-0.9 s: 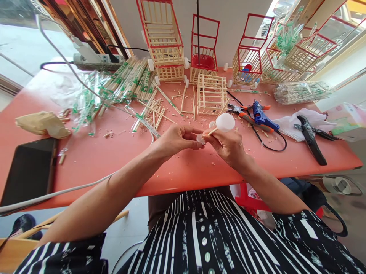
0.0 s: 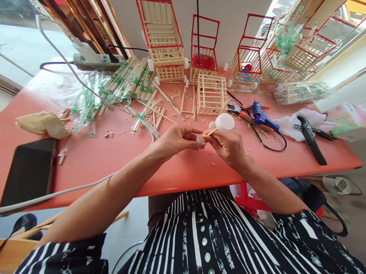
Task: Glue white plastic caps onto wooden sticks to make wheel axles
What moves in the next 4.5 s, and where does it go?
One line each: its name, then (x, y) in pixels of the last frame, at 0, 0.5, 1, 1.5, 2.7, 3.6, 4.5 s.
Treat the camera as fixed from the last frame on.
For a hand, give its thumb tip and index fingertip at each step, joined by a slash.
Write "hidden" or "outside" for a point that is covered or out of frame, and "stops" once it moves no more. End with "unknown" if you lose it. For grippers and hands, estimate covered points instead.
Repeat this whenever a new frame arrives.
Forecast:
wooden stick axle with white caps: (213, 131) (213, 131) (213, 132) (213, 132) (217, 130) (234, 114) (224, 126)
left hand: (207, 148)/(209, 136) (207, 148)/(209, 137) (207, 148)/(210, 137) (206, 147)/(209, 137) (196, 144)/(201, 129) (186, 115)/(179, 125) (206, 134)/(211, 128)
right hand: (203, 137)/(203, 141) (203, 137)/(203, 141) (204, 137)/(202, 140) (204, 137)/(202, 140) (205, 135)/(204, 138) (228, 115)/(220, 125) (211, 130)/(208, 134)

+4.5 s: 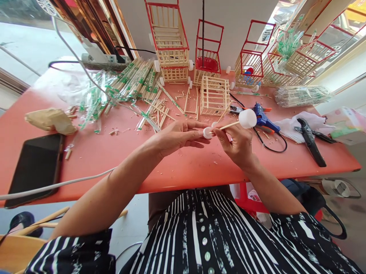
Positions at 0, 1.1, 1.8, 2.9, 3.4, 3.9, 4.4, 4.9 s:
wooden stick axle with white caps: (227, 126) (218, 130) (221, 128) (206, 147) (217, 145) (223, 133) (218, 133) (216, 133)
left hand: (210, 133)/(214, 128) (212, 136)/(211, 136) (207, 126)/(206, 135) (208, 127)/(210, 124) (192, 113)/(192, 119) (209, 126)/(209, 134) (211, 134)/(212, 138) (212, 135)/(211, 140)
right hand: (215, 130)/(211, 133) (209, 135)/(208, 137) (210, 134)/(209, 138) (198, 154)/(199, 154) (205, 151)/(204, 151) (211, 138)/(207, 139) (208, 138)/(207, 140) (208, 139)/(207, 140)

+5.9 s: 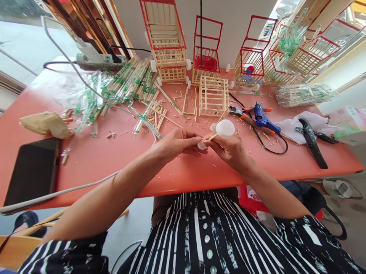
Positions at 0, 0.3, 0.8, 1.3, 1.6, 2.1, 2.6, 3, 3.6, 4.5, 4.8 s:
wooden stick axle with white caps: (213, 137) (214, 137) (215, 135) (217, 133) (216, 135) (215, 135) (212, 135) (208, 136) (211, 149) (251, 137) (248, 133)
left hand: (209, 139)/(208, 143) (209, 139)/(208, 144) (209, 138)/(208, 144) (211, 135)/(206, 141) (210, 139)/(206, 144) (210, 139)/(206, 145) (194, 124)/(195, 131) (202, 134)/(203, 132) (185, 118)/(189, 117) (190, 125)/(193, 124) (191, 126)/(194, 126)
right hand: (205, 143)/(204, 145) (205, 143)/(204, 144) (205, 142)/(204, 144) (206, 139)/(204, 142) (206, 141)/(204, 144) (205, 141)/(203, 143) (203, 145)/(210, 150) (201, 147)/(209, 152) (210, 158)/(225, 162) (250, 140)/(257, 148) (249, 136)/(257, 144)

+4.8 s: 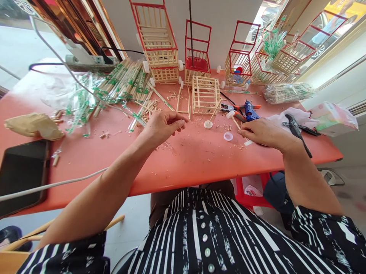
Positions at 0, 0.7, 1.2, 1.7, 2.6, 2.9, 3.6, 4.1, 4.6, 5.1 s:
wooden stick axle with white caps: (239, 128) (204, 119) (198, 124) (197, 127) stops
left hand: (185, 122)/(188, 123) (201, 126)/(204, 135) (200, 131)/(201, 137) stops
right hand: (240, 130)/(248, 138) (198, 126)/(205, 134) (194, 130)/(199, 137) (193, 133)/(196, 138) (192, 135)/(196, 138) (193, 135)/(195, 138) (194, 134)/(197, 139) stops

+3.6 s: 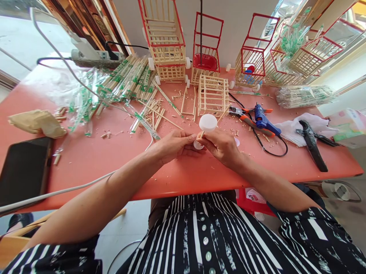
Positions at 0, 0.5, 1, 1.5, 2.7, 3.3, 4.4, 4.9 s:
wooden stick axle with white caps: (202, 134) (202, 135) (202, 134) (202, 135) (202, 135) (216, 121) (212, 127) (214, 127)
left hand: (204, 136)/(203, 144) (204, 136)/(204, 145) (204, 136)/(204, 145) (204, 136)/(203, 145) (204, 137)/(204, 145) (204, 129)/(205, 137) (204, 133)/(204, 135) (204, 133)/(205, 134)
right hand: (198, 141)/(201, 145) (198, 141)/(201, 146) (197, 141)/(201, 146) (197, 141)/(201, 146) (197, 141)/(201, 146) (204, 130)/(205, 136) (203, 134)/(200, 137) (204, 134)/(201, 136)

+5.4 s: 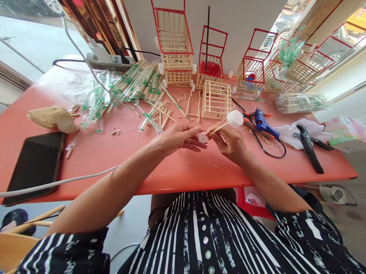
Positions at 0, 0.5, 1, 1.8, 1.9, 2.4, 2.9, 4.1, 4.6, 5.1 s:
wooden stick axle with white caps: (218, 128) (214, 130) (210, 132) (205, 135) (205, 135) (207, 134) (254, 141) (242, 147) stops
pinkish-white plastic cap: (238, 142) (238, 142) (238, 142) (238, 142) (238, 142) (238, 142) (238, 142) (213, 144) (206, 129) (174, 95)
left hand: (207, 127)/(207, 135) (209, 133)/(207, 138) (200, 124)/(201, 128) (206, 125)/(211, 117) (206, 125)/(211, 118) (194, 113)/(201, 100) (195, 116)/(201, 113) (218, 147)/(222, 142) (208, 125)/(210, 130) (181, 96)/(173, 89)
right hand: (209, 134)/(205, 137) (207, 136)/(204, 140) (205, 138)/(204, 142) (202, 140)/(212, 146) (202, 141)/(211, 146) (206, 141)/(216, 146) (255, 143)/(264, 151) (210, 149)/(211, 141) (272, 127)/(264, 133) (332, 110)/(332, 105)

